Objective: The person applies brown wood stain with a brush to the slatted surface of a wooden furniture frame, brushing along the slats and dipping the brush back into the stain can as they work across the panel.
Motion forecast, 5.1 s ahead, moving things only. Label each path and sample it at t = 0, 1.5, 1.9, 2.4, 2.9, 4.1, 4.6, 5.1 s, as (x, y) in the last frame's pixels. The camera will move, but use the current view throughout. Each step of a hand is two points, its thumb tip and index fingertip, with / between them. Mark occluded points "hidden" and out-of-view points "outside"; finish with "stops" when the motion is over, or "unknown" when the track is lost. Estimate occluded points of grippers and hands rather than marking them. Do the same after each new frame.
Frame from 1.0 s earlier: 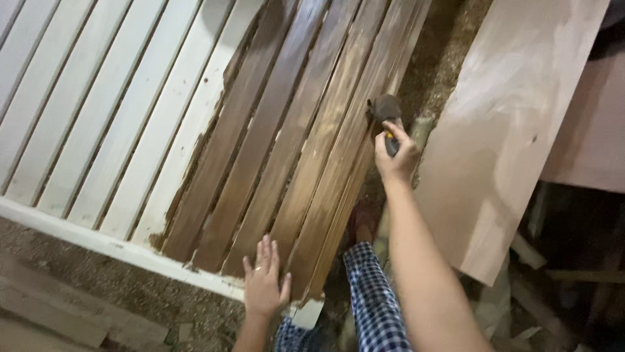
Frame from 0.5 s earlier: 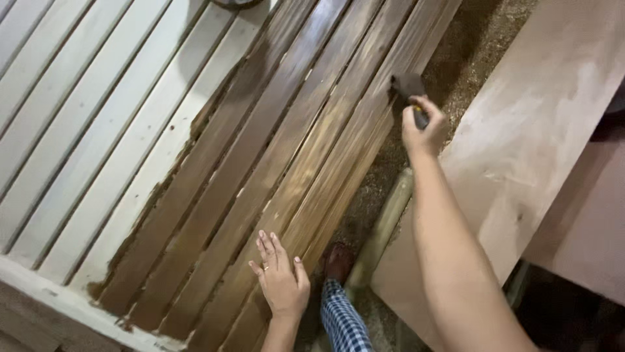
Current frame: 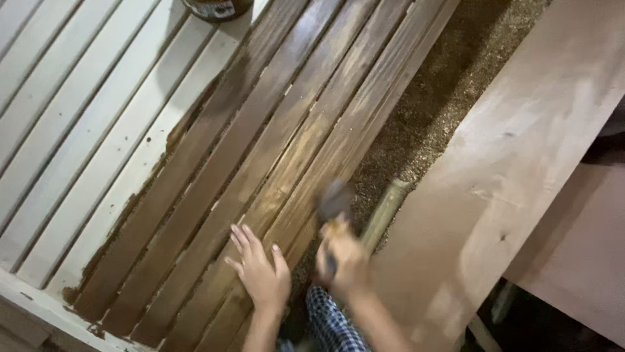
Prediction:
paintbrush with black and yellow handle: (333, 223) (279, 217) (355, 125) (294, 221) (317, 188) (192, 311) (244, 200) (286, 127)
left hand: (275, 247)/(241, 227) (172, 253)/(130, 244) (198, 258)/(158, 253) (199, 259)/(158, 255) (196, 246)/(159, 240) (103, 274)/(58, 282) (146, 268)/(106, 281) (153, 252)/(115, 264)
right hand: (322, 244)/(324, 231) (285, 217)/(283, 209) (366, 138)/(357, 136) (310, 225)/(298, 225) (314, 191)/(310, 192) (197, 314)/(186, 314) (245, 205)/(243, 198) (287, 123)/(295, 112)

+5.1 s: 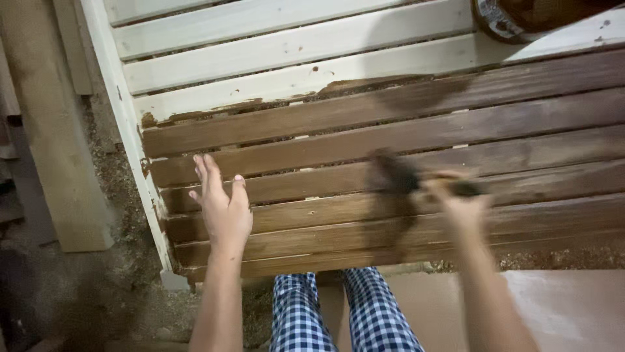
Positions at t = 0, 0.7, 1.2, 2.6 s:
paintbrush with black and yellow handle: (422, 180) (363, 197) (420, 178) (367, 195)
left hand: (238, 177)/(204, 155) (360, 135)/(338, 89) (362, 144)/(341, 106) (346, 149)/(327, 114)
right hand: (428, 181)/(441, 176) (369, 201)/(371, 197) (430, 183)/(422, 166) (375, 203)/(373, 190)

